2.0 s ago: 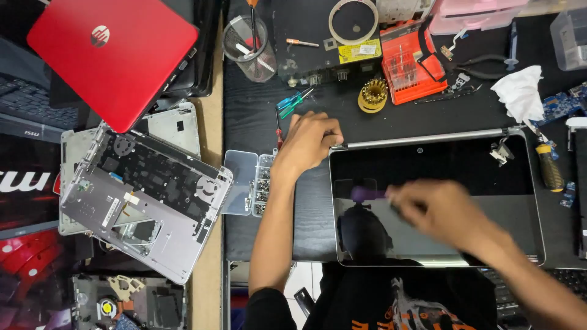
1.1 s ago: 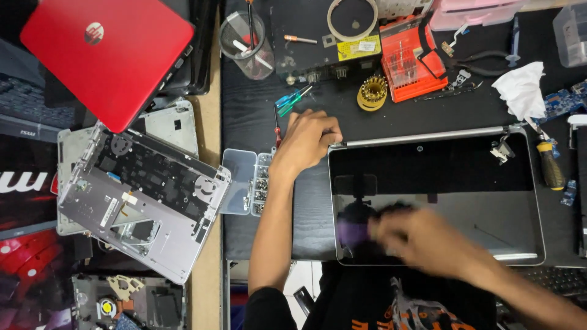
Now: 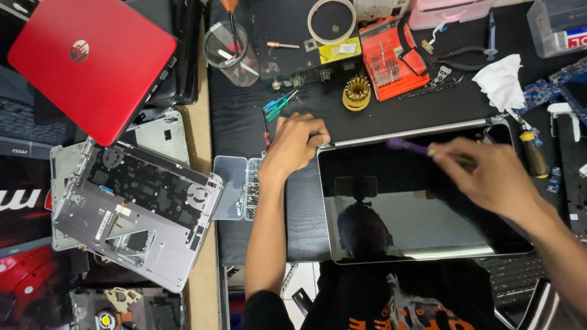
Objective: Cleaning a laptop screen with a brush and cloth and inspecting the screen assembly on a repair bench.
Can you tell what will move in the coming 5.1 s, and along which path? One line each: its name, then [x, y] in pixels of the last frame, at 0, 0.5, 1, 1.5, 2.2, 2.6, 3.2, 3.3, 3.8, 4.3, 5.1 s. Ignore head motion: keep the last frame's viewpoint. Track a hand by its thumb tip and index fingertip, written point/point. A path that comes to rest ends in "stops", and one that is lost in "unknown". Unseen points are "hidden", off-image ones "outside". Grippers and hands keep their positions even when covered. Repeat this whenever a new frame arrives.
purple toothbrush: [429, 151] [435, 160] [432, 217] [415, 157] [420, 195] [430, 201] [443, 231] [443, 218] [466, 224] [432, 208] [410, 194]
laptop screen assembly: [423, 192] [423, 192] [424, 194] [394, 172] [389, 169] [389, 168] [390, 168] [390, 168] [392, 168] [393, 168] [411, 162]
left hand: [320, 136]/[321, 147] [326, 134]/[324, 147] [338, 154]/[332, 149] [306, 125]/[296, 133] [296, 123]/[293, 132] [293, 123]/[291, 131] [294, 122]/[293, 131] [294, 123]/[291, 131] [296, 123]/[293, 130] [294, 127]/[296, 133] [308, 121]/[310, 128]
right hand: [440, 158]/[432, 152] [446, 170]/[439, 167] [443, 223]/[441, 230] [428, 164]/[419, 159] [433, 200]/[420, 198] [445, 205]/[428, 201] [458, 227]/[445, 236] [455, 219]/[442, 219] [478, 220]/[465, 226] [446, 218]/[432, 208] [424, 207]/[409, 198]

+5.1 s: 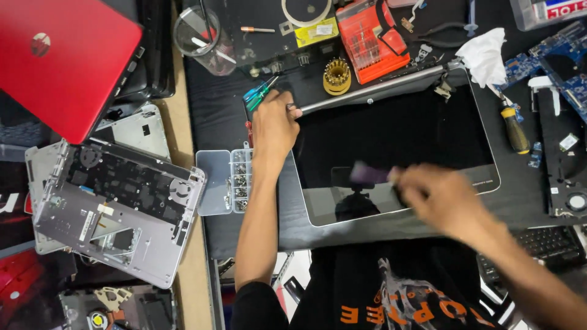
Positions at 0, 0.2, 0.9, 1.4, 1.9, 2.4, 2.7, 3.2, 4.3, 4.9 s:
purple toothbrush: [393, 177] [389, 176] [348, 174] [349, 236] [363, 241] [455, 221] [426, 226] [413, 227] [418, 227] [444, 233]
left hand: [289, 108]/[290, 115] [290, 110]/[290, 114] [298, 112]/[295, 111] [296, 111]/[295, 110] [296, 109]/[293, 110] [284, 108]/[290, 112] [282, 112]/[290, 114] [281, 115]/[289, 113] [399, 157]/[403, 155] [391, 150]/[400, 148]
right hand: [407, 189]/[392, 181] [403, 185]/[391, 177] [356, 184]/[350, 184] [356, 235]/[354, 239] [364, 234]/[360, 242] [464, 239]/[456, 232] [439, 249]/[432, 236] [420, 239]/[418, 242] [423, 244]/[439, 258] [441, 242]/[444, 239]

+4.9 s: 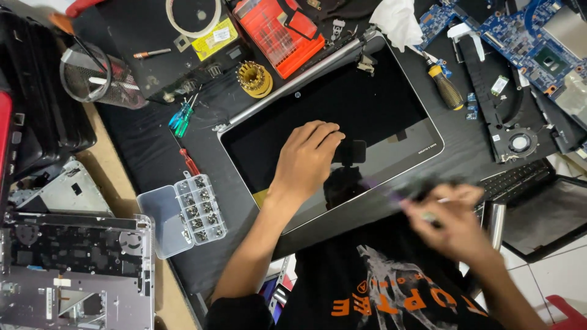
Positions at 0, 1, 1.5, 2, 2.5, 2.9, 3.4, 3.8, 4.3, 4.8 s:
purple toothbrush: [409, 206] [470, 176] [415, 201] [423, 191] [460, 150] [444, 163] [454, 174] [464, 158] [416, 158] [387, 168]
left hand: [333, 141]/[340, 137] [326, 144]/[343, 135] [327, 141]/[348, 133] [323, 142]/[347, 133] [311, 133]/[335, 125] [309, 132]/[331, 125] [304, 135]/[329, 125] [300, 133]/[323, 123] [292, 131]/[314, 118] [291, 124]/[304, 108]
right hand: [408, 216]/[410, 213] [474, 185]/[479, 201] [422, 211]/[417, 205] [420, 190]/[427, 214] [462, 162]/[464, 167] [450, 173]/[449, 178] [455, 183]/[463, 193] [464, 168]/[468, 172] [422, 162]/[427, 178] [396, 180]/[390, 179]

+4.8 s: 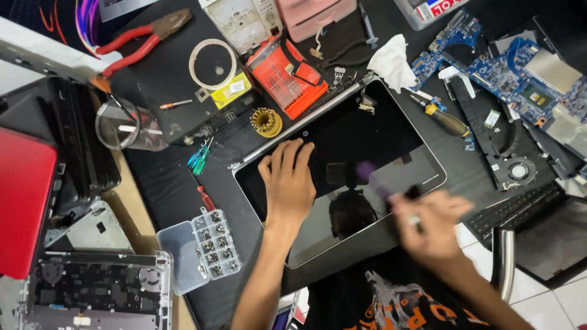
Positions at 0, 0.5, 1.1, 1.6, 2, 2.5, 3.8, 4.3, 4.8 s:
purple toothbrush: [392, 198] [392, 198] [466, 183] [443, 202] [462, 182] [393, 184] [337, 183] [363, 169] [401, 150]
laptop screen assembly: [338, 171] [338, 171] [341, 183] [345, 191] stops
left hand: [300, 162]/[311, 147] [320, 132]/[316, 114] [323, 138]/[325, 117] [338, 144]/[347, 113] [338, 132]/[362, 115] [338, 113]/[359, 103] [333, 108]/[361, 104] stops
right hand: [402, 209]/[395, 208] [395, 208]/[395, 206] [464, 195]/[469, 193] [443, 211]/[444, 220] [462, 193]/[468, 190] [400, 195]/[402, 192] [347, 197]/[342, 191] [374, 185]/[376, 192] [418, 166]/[409, 166]

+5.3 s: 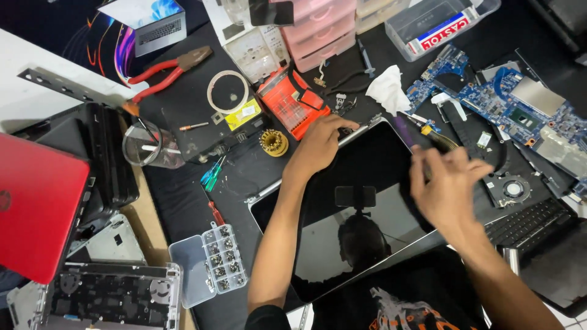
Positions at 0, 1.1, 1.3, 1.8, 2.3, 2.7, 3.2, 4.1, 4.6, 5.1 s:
purple toothbrush: [413, 148] [378, 147] [377, 146] [372, 151] [394, 143] [383, 147] [376, 146] [371, 151] [365, 159] [378, 150]
left hand: [334, 129]/[358, 125] [352, 133]/[358, 127] stops
right hand: [416, 159]/[420, 162] [372, 160]/[377, 157] [370, 157]/[378, 154] [365, 160]/[371, 160] [386, 153]/[391, 152] [376, 159]/[382, 157] [371, 156]/[376, 156] [363, 162]/[370, 164] [360, 168]/[364, 172] [372, 160]/[379, 155]

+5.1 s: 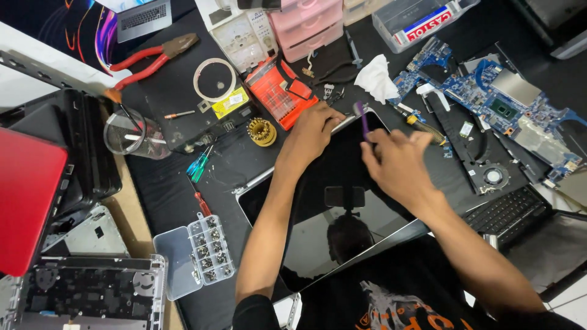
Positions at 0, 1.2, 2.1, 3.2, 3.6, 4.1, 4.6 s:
purple toothbrush: [367, 138] [358, 137] [376, 135] [384, 70] [388, 71] [445, 82] [476, 211]
left hand: [339, 118]/[343, 119] [341, 124]/[340, 121] [341, 125]/[338, 123] [333, 124]/[334, 127] [334, 127]/[337, 125] [337, 125]/[337, 124] [359, 132]/[342, 129]
right hand: [361, 147]/[368, 142] [354, 145]/[361, 145] [372, 143]/[382, 142] [396, 78]/[381, 81] [403, 71]/[390, 78] [471, 57]/[440, 69] [470, 212]/[458, 208]

